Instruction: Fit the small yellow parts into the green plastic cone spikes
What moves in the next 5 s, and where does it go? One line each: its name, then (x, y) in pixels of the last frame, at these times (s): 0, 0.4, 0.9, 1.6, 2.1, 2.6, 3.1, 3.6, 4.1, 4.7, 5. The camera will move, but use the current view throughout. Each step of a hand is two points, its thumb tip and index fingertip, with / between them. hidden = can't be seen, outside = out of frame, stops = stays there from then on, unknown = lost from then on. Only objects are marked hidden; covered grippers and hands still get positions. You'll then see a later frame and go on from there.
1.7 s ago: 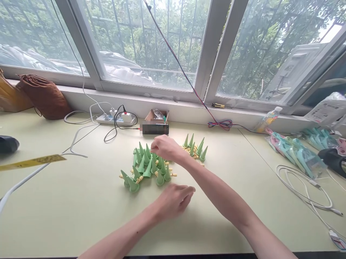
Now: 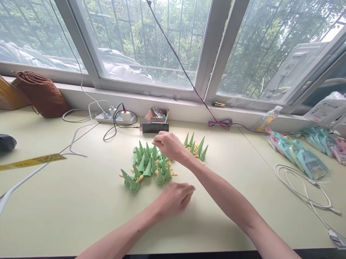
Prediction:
green plastic cone spike: (155, 151) (158, 139) (198, 161) (193, 175) (191, 176) (191, 174) (191, 172) (188, 167) stops
left hand: (190, 192)/(191, 199) (190, 190)/(191, 198) (196, 176)/(199, 172) (194, 180)/(194, 179) (193, 179)/(190, 180) (194, 177)/(190, 176) (195, 177)/(190, 177) (194, 172)/(189, 174) (193, 170)/(188, 171) stops
right hand: (154, 141)/(155, 148) (170, 131)/(167, 135) (207, 152)/(206, 156) (195, 157)/(192, 158) (175, 155)/(169, 150) (169, 155)/(163, 150) (181, 146)/(176, 146) (199, 155)/(197, 157) (200, 158)/(200, 164) (199, 162)/(197, 161) (201, 164)/(198, 160)

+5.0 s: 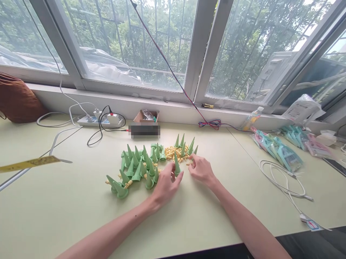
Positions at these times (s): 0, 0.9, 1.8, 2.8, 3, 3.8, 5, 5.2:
green plastic cone spike: (177, 167) (177, 164) (179, 167) (176, 163) (174, 162) (173, 160) (176, 165) (176, 165)
small yellow plastic part: (189, 165) (186, 165) (185, 166) (182, 161) (182, 161) (180, 165) (184, 170) (184, 170)
left hand: (183, 171)/(180, 172) (180, 167)/(180, 160) (181, 166)/(185, 163) (182, 168)/(181, 161) (180, 168)/(179, 161) (178, 168)/(174, 158) (181, 170)/(179, 161) (182, 170)/(180, 161)
right hand: (192, 166)/(189, 161) (186, 161)/(186, 164) (185, 163)/(183, 163) (185, 162)/(183, 163) (184, 163)/(182, 163) (183, 168)/(182, 169) (186, 169)/(184, 172) (186, 169)/(184, 172)

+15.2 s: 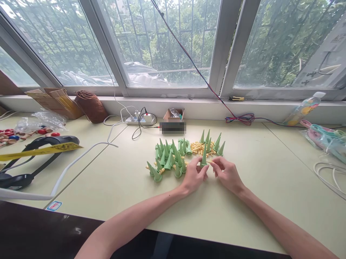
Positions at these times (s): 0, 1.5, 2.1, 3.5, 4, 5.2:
right hand: (211, 162)/(213, 166) (210, 163)/(211, 169) (211, 163)/(217, 174) (207, 164)/(209, 170) stops

